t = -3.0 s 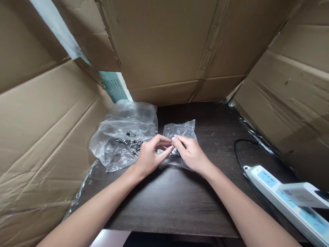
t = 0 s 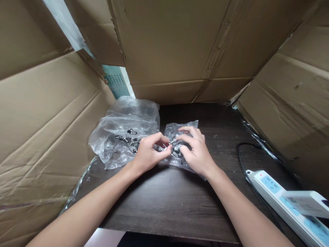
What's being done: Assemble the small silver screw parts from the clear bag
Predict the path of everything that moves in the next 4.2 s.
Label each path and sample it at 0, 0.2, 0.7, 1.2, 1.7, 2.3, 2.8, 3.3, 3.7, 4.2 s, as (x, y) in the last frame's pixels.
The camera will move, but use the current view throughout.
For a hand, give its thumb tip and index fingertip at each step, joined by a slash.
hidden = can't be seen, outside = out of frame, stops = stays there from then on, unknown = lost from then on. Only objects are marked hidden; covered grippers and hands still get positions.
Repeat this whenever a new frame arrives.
right hand: (183, 145)/(175, 142) (187, 145)/(177, 135) (186, 147)/(176, 147) (186, 150)/(178, 145) (181, 147)/(178, 145) (184, 145)/(174, 143) (183, 146)/(170, 140) (188, 142)/(176, 144) (186, 144)/(173, 136) (187, 144)/(177, 148)

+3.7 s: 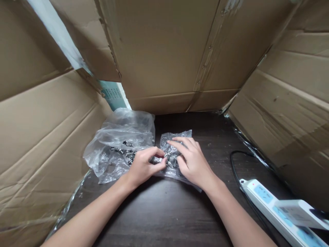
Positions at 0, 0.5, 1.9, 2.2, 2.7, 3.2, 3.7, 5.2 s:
left hand: (165, 157)/(164, 158) (164, 156)/(163, 156) (167, 158)/(170, 150) (167, 158)/(169, 150) (165, 157)/(167, 151) (167, 158)/(167, 153) stops
right hand: (181, 155)/(168, 147) (181, 156)/(171, 160) (172, 153)/(165, 152) (173, 152)/(167, 153) (176, 150)/(172, 152) (174, 153)/(169, 153) (180, 157)/(171, 144) (179, 159)/(168, 150)

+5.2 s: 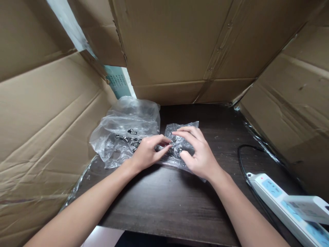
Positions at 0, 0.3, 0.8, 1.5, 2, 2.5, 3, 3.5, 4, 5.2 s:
right hand: (184, 149)/(173, 139) (188, 144)/(178, 134) (185, 143)/(175, 140) (187, 143)/(180, 148) (182, 146)/(174, 144) (185, 145)/(175, 139) (182, 146)/(177, 146) (178, 143)/(177, 148) (176, 143)/(175, 149) (177, 144)/(178, 152)

